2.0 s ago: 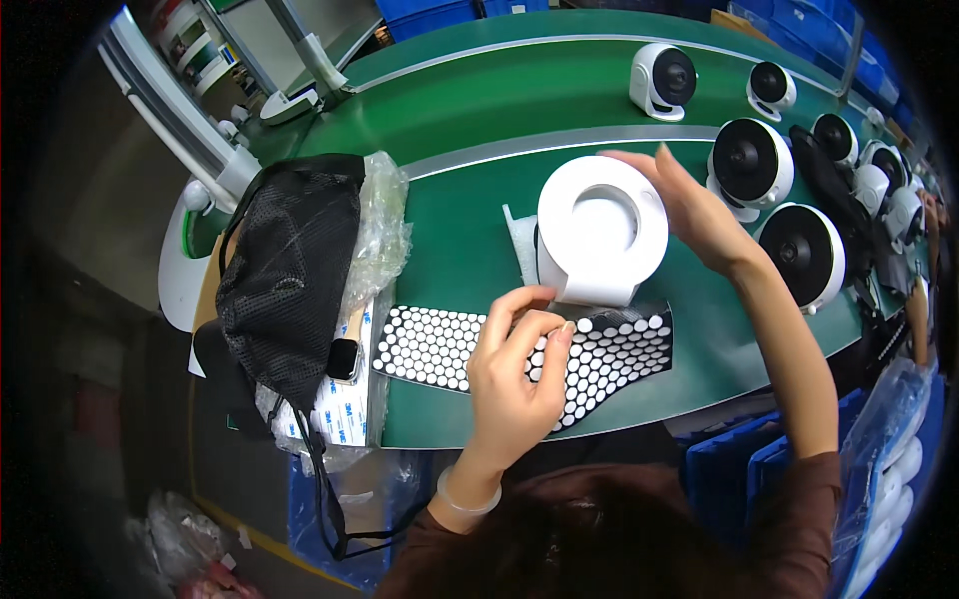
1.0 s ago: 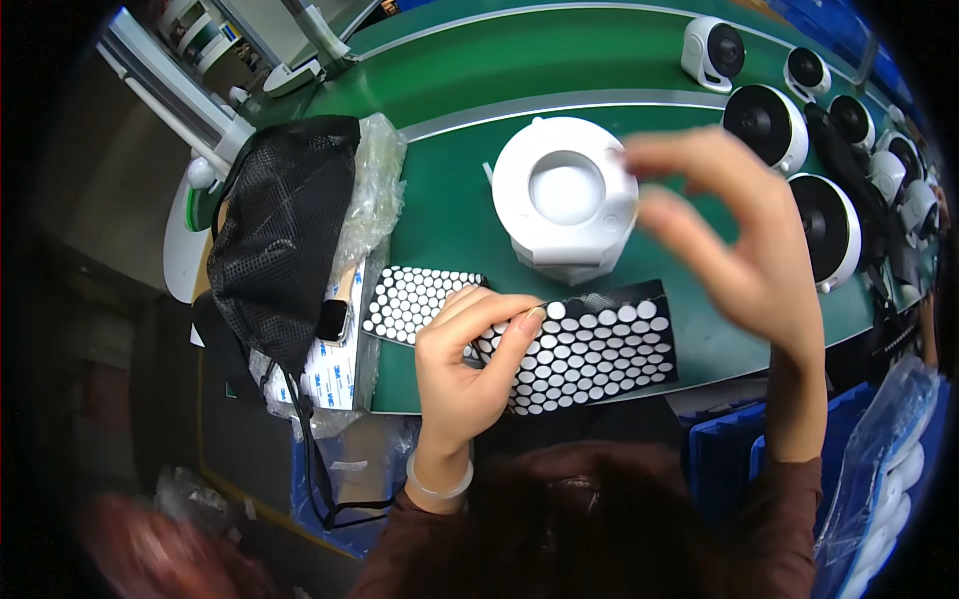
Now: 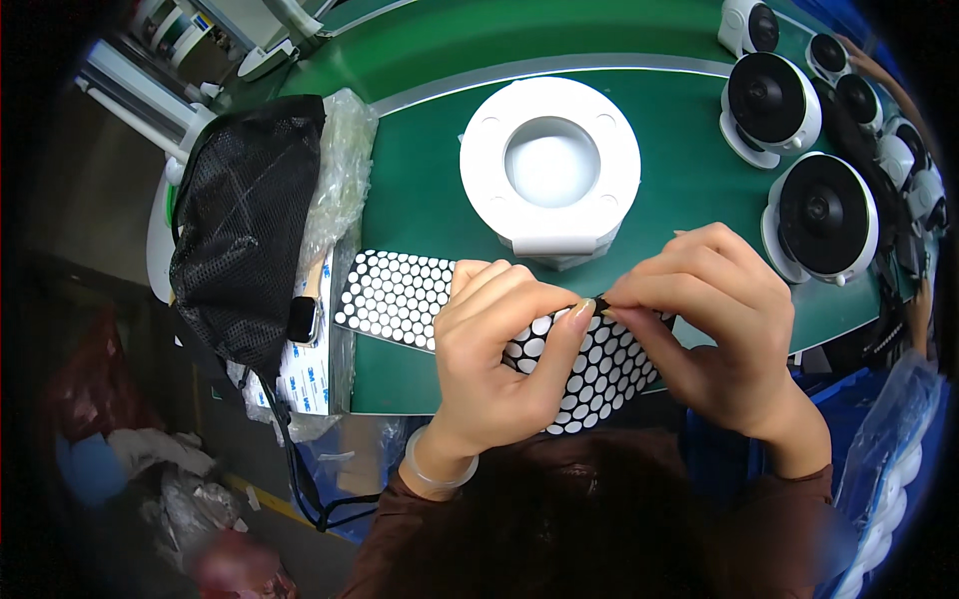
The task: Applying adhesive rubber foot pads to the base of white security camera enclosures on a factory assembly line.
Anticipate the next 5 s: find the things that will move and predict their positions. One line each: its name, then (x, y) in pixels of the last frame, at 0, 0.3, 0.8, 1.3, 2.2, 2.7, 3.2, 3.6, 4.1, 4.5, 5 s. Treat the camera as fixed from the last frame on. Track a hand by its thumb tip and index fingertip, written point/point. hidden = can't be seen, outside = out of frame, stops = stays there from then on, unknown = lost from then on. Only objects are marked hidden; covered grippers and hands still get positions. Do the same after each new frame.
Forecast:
white camera enclosure with ring base: (550, 168) (550, 168) (550, 168) (550, 168) (556, 175) (573, 175) stops
black sheet of round adhesive pads: (589, 364) (584, 371) (584, 374) (580, 334) (592, 338) (595, 365) (614, 371) (608, 370) (605, 371) (605, 371) (604, 328)
black round rubber foot pad: (601, 305) (593, 310) (593, 312) (590, 234) (535, 225) stops
black round rubber foot pad: hidden hidden hidden hidden hidden hidden (621, 321) (611, 315) (606, 318) (602, 312) (644, 214)
left hand: (579, 308)/(572, 312) (574, 312)/(566, 317) (574, 312)/(562, 322) (548, 286)/(544, 280) (577, 300)/(568, 289) (577, 327)/(573, 317) (594, 326)/(600, 320) (588, 317)/(585, 317) (579, 316)/(576, 314) (577, 315)/(578, 317) (572, 294)/(572, 290)
right hand: (631, 310)/(629, 295) (626, 315)/(623, 301) (628, 313)/(627, 301) (620, 231)/(624, 211) (578, 199)/(586, 178) (651, 311)/(645, 300) (652, 327)/(650, 310) (641, 317)/(644, 307) (637, 321)/(640, 307) (638, 320)/(639, 302) (660, 211)/(661, 204)

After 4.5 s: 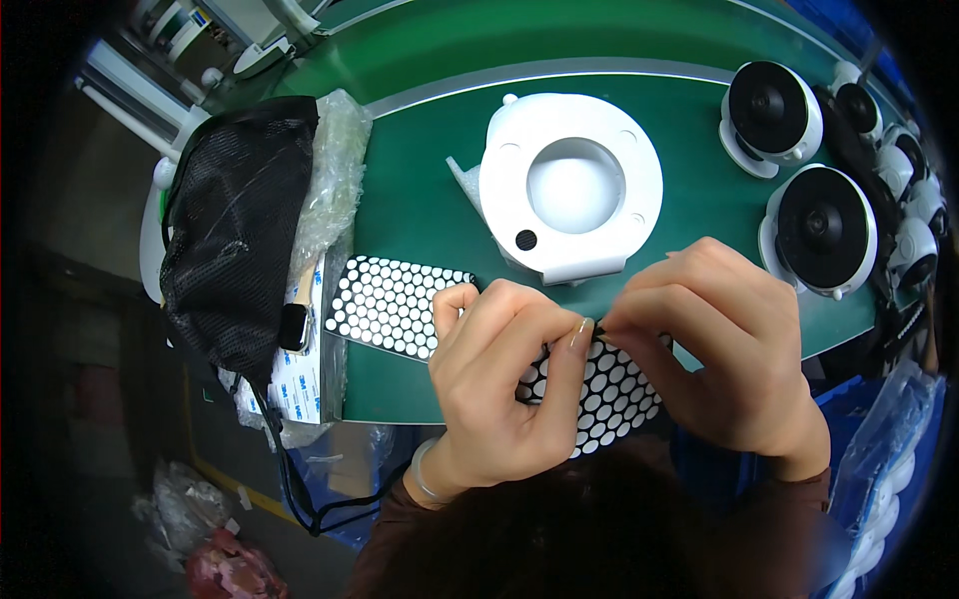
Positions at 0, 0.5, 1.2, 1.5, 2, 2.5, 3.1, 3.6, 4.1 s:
black sheet of round adhesive pads: (599, 388) (599, 342) (609, 343) (611, 341) (602, 343) (597, 382) (605, 395) (594, 394) (585, 392)
black round rubber foot pad: (598, 328) (643, 227) (648, 232) (649, 236) (636, 233) (625, 235) stops
black round rubber foot pad: hidden hidden hidden hidden hidden hidden (628, 339) (612, 335) (605, 333)
left hand: (572, 330)/(574, 333) (567, 307)/(567, 303) (580, 301)/(576, 297) (580, 302)/(576, 298) (568, 299)/(564, 297) (568, 343)/(569, 330) (593, 342)/(595, 338) (583, 341)/(581, 337) (571, 340)/(572, 336)
right hand: (635, 335)/(636, 319) (659, 225)/(661, 216) (659, 227)/(665, 228) (661, 227)/(668, 227) (649, 228)/(665, 212) (649, 285)/(642, 280) (650, 345)/(659, 326) (632, 341)/(637, 323) (636, 340)/(639, 323)

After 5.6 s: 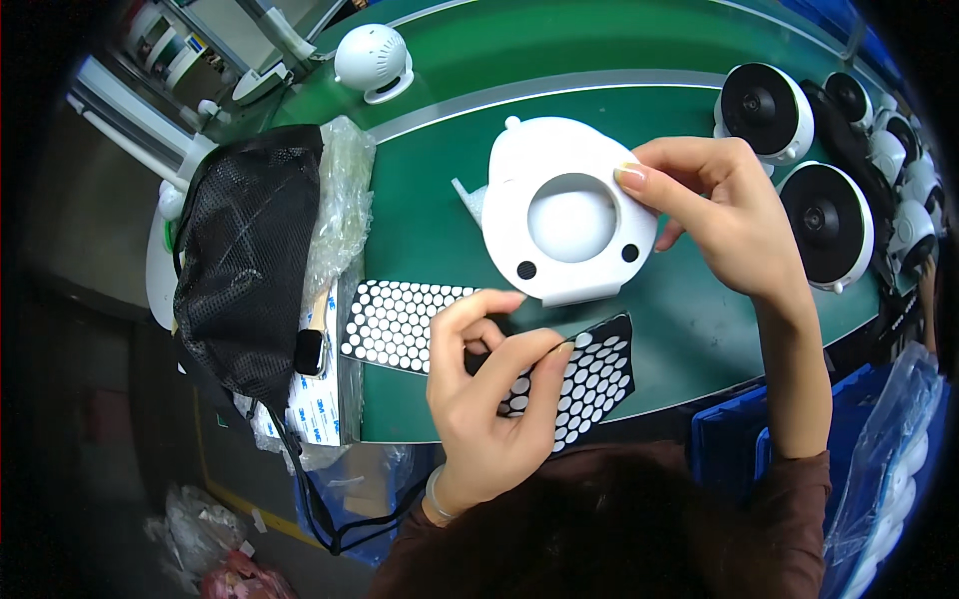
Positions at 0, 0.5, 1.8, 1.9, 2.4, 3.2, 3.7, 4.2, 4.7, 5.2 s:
white camera enclosure with ring base: (568, 211) (569, 210) (569, 210) (569, 210) (569, 210) (569, 210) (570, 203) (571, 207) (500, 58) (473, 32)
black sheet of round adhesive pads: (572, 382) (596, 405) (592, 406) (591, 406) (579, 408) (557, 367) (562, 359) (570, 366) (511, 396) (532, 403)
black round rubber foot pad: (526, 270) (526, 270) (526, 270) (526, 270) (526, 270) (526, 270) (526, 270) (526, 270) (451, 58) hidden
black round rubber foot pad: (629, 253) (629, 253) (629, 253) (629, 253) (629, 253) (629, 253) (629, 253) (629, 253) (544, 77) hidden
black round rubber foot pad: hidden (617, 352) (605, 347) (605, 346) (593, 344) (592, 236) (540, 186) (535, 191) (468, 7) hidden
left hand: (550, 349)/(548, 337) (584, 359)/(587, 346) unknown
right hand: (618, 179)/(621, 198) (638, 362)/(634, 339) (639, 347)/(632, 334) (637, 346)/(630, 333) (637, 348)/(626, 337) (628, 228)/(632, 216) (568, 172)/(578, 163) (556, 174)/(576, 167) (469, 12)/(490, 23) (529, 57)/(513, 59)

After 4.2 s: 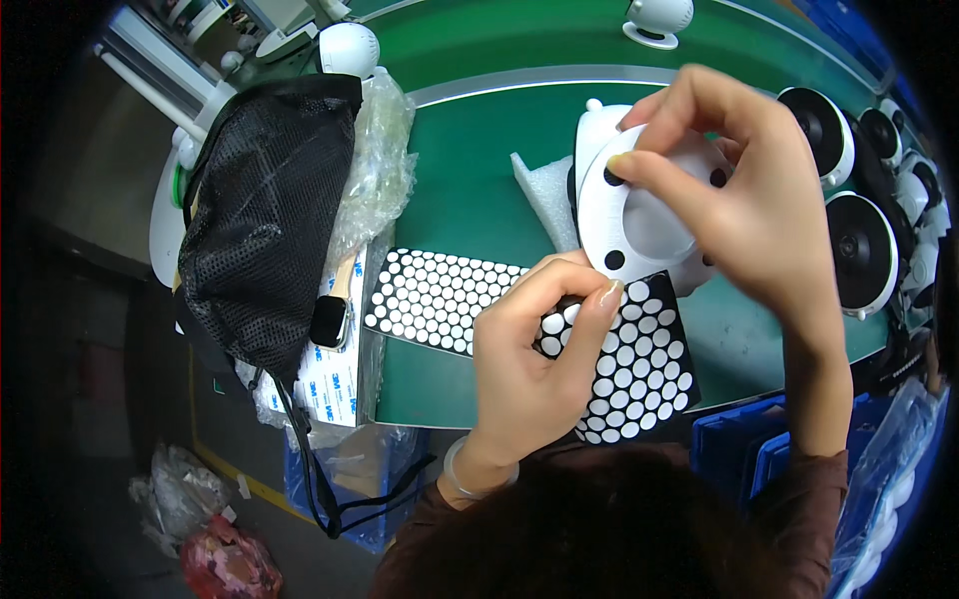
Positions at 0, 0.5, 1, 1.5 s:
white camera enclosure with ring base: (647, 198) (571, 37) (524, 10) outside
black sheet of round adhesive pads: (626, 359) (553, 385) (569, 394) (566, 388)
black round rubber foot pad: (614, 259) (518, 25) hidden hidden
black round rubber foot pad: (707, 259) (613, 56) hidden hidden
black round rubber foot pad: (613, 175) outside hidden hidden
left hand: (611, 294)/(605, 297) (532, 338)/(532, 338) (545, 378)/(548, 378) (553, 381)/(552, 376)
right hand: (639, 161)/(656, 158) outside/(562, 0) (579, 42)/(562, 43) (497, 50)/(463, 6)

